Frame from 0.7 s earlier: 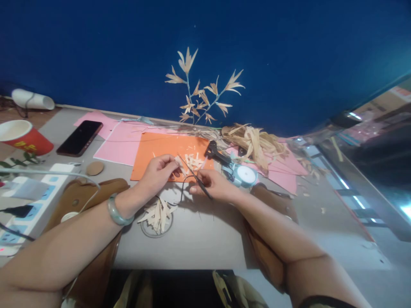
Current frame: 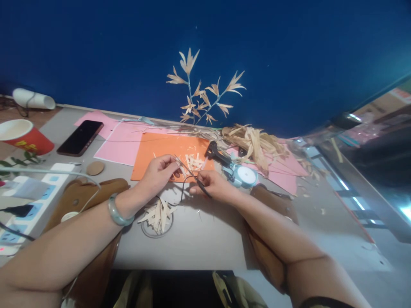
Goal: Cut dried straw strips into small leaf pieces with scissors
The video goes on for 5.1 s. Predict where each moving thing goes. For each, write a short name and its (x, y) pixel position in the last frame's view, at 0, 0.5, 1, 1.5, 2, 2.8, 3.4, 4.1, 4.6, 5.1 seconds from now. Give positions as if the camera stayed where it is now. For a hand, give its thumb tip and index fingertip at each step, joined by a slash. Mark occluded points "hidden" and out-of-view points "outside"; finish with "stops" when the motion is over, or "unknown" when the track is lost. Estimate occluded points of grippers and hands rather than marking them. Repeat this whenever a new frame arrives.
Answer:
black-handled scissors: (193, 176) (193, 176) (202, 168) (209, 168) (209, 167) (191, 179) (191, 179) (192, 176) stops
dried straw strip: (182, 166) (181, 166) (181, 165) (190, 177) (186, 169) (177, 158) (177, 157) (181, 162) (183, 165) (183, 166)
left hand: (181, 162)/(180, 168) (182, 163)/(179, 169) (184, 165)/(180, 165) (191, 182)/(188, 184) (191, 173)/(184, 176) (182, 160)/(177, 162) (183, 159)/(177, 162) (183, 161)/(180, 167) (185, 166)/(184, 171) (185, 166)/(183, 171)
right hand: (189, 192)/(204, 185) (189, 189)/(203, 186) (192, 182)/(205, 178) (191, 181)/(200, 175) (190, 178)/(200, 173) (182, 195)/(196, 186) (183, 193)/(196, 188) (187, 190)/(196, 187) stops

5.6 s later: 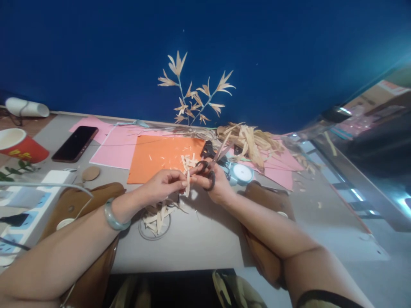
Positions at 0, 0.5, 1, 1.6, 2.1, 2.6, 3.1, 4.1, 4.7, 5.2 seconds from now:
black-handled scissors: (211, 164) (210, 165) (208, 167) (187, 176) (186, 176) (187, 176) (195, 168) stops
dried straw strip: (187, 182) (188, 185) (186, 185) (179, 175) (179, 175) (179, 175) (174, 193) hidden hidden hidden
left hand: (191, 183)/(188, 192) (189, 187)/(185, 193) (189, 182)/(186, 188) (181, 166)/(178, 173) (181, 166)/(178, 173) (182, 166)/(178, 173) (175, 194)/(172, 199) (157, 197)/(158, 199) (152, 200)/(157, 204) (147, 195)/(148, 199)
right hand: (191, 178)/(200, 169) (190, 180)/(198, 172) (188, 179)/(197, 172) (181, 192)/(190, 186) (179, 193)/(192, 188) (180, 191)/(192, 189) (185, 182)/(197, 180) (184, 179)/(197, 179) stops

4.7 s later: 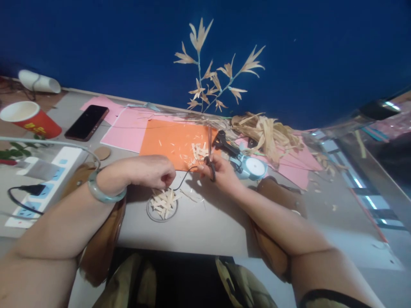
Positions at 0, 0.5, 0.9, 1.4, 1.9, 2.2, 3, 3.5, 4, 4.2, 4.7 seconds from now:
black-handled scissors: (210, 157) (209, 157) (190, 183) (188, 188) (183, 182) (184, 187) (210, 163) (218, 159) (229, 153) (229, 144) (212, 145)
left hand: (161, 185)/(166, 189) (155, 179)/(157, 183) (156, 181)/(164, 181) (160, 182)/(157, 186) (159, 184)/(159, 188) (152, 184)/(151, 187) (162, 181)/(162, 184) (157, 181)/(158, 185) (158, 196)/(159, 200) (159, 196)/(158, 198) (183, 174)/(184, 177)
right hand: (196, 166)/(207, 167) (196, 166)/(207, 167) (195, 193)/(199, 188) (196, 194)/(197, 189) (179, 195)/(189, 188) (175, 202)/(186, 191) (192, 176)/(202, 170) (197, 170)/(208, 165) (203, 164)/(217, 159) (209, 155)/(220, 152) (207, 156)/(213, 150)

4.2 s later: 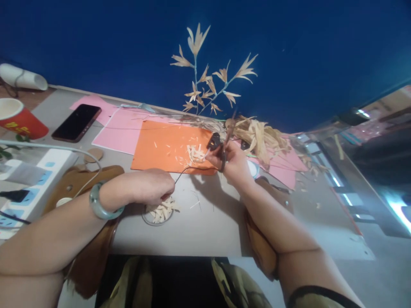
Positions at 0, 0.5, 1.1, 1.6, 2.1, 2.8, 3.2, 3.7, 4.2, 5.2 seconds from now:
black-handled scissors: (225, 146) (208, 146) (211, 143) (208, 147) (211, 147) (212, 149) (192, 167) (214, 150) (212, 153) (206, 157)
dried straw strip: hidden hidden hidden hidden hidden (185, 166) (184, 164) (191, 160) (191, 161) (188, 162)
left hand: (155, 199)/(154, 201) (180, 176)/(181, 179) (181, 175)/(188, 172) (181, 175)/(185, 175) (180, 175)/(183, 175) (179, 166)/(178, 169) (179, 166)/(183, 165) (191, 165)/(189, 163) (192, 166)/(188, 167) (191, 159)/(187, 161)
right hand: (205, 157)/(216, 154) (203, 157)/(209, 152) (211, 153)/(216, 149) (201, 160)/(207, 152) (206, 155)/(211, 150) (200, 161)/(210, 153) (200, 175)/(199, 167) (195, 161)/(204, 157) (191, 167)/(201, 162) (187, 174)/(197, 166)

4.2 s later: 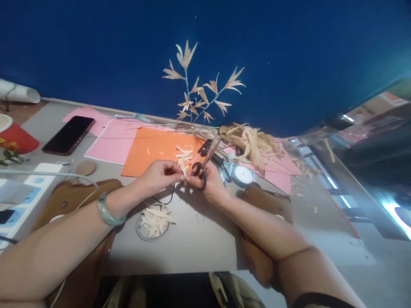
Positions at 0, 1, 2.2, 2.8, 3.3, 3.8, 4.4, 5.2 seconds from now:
black-handled scissors: (205, 163) (200, 166) (202, 168) (203, 167) (193, 173) (191, 178) stops
left hand: (186, 177)/(182, 177) (184, 170)/(181, 171) (184, 167)/(179, 167) (185, 164)/(180, 167) (181, 162)/(178, 165) (181, 163)/(177, 167) stops
right hand: (185, 178)/(195, 172) (181, 185)/(192, 176) (182, 185)/(194, 177) (183, 181)/(196, 176) (183, 190)/(197, 178) (185, 196)/(198, 187) (186, 194)/(199, 187) (185, 193)/(202, 186)

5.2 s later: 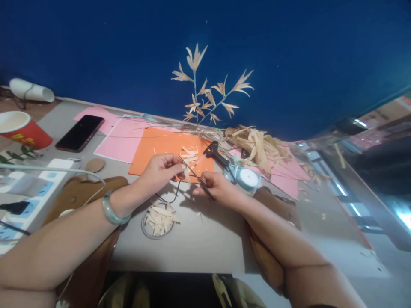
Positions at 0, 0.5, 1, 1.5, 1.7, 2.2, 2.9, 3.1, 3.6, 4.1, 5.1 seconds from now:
black-handled scissors: (198, 179) (210, 167) (217, 167) (209, 168) (201, 175) (200, 177) (200, 177) (201, 177) (215, 164) (215, 168) (215, 164)
dried straw strip: (186, 169) (187, 169) (188, 171) (184, 170) (178, 161) (177, 159) (177, 159) (176, 159) (181, 167) (191, 178) hidden
left hand: (188, 165)/(184, 169) (188, 163)/(182, 165) (190, 169)/(184, 169) (192, 173)/(186, 171) (188, 163)/(182, 162) (186, 160)/(180, 160) (186, 160)/(180, 160) (187, 160)/(180, 160) (190, 166)/(180, 165) (195, 178)/(188, 180) (177, 176)/(182, 178)
right hand: (191, 193)/(207, 187) (194, 184)/(205, 176) (195, 177)/(205, 173) (194, 183)/(203, 174) (194, 193)/(207, 181) (194, 193)/(209, 185) (195, 194)/(210, 185) (195, 192)/(211, 185) (198, 181)/(209, 174) (194, 179)/(204, 173) (200, 169)/(211, 168)

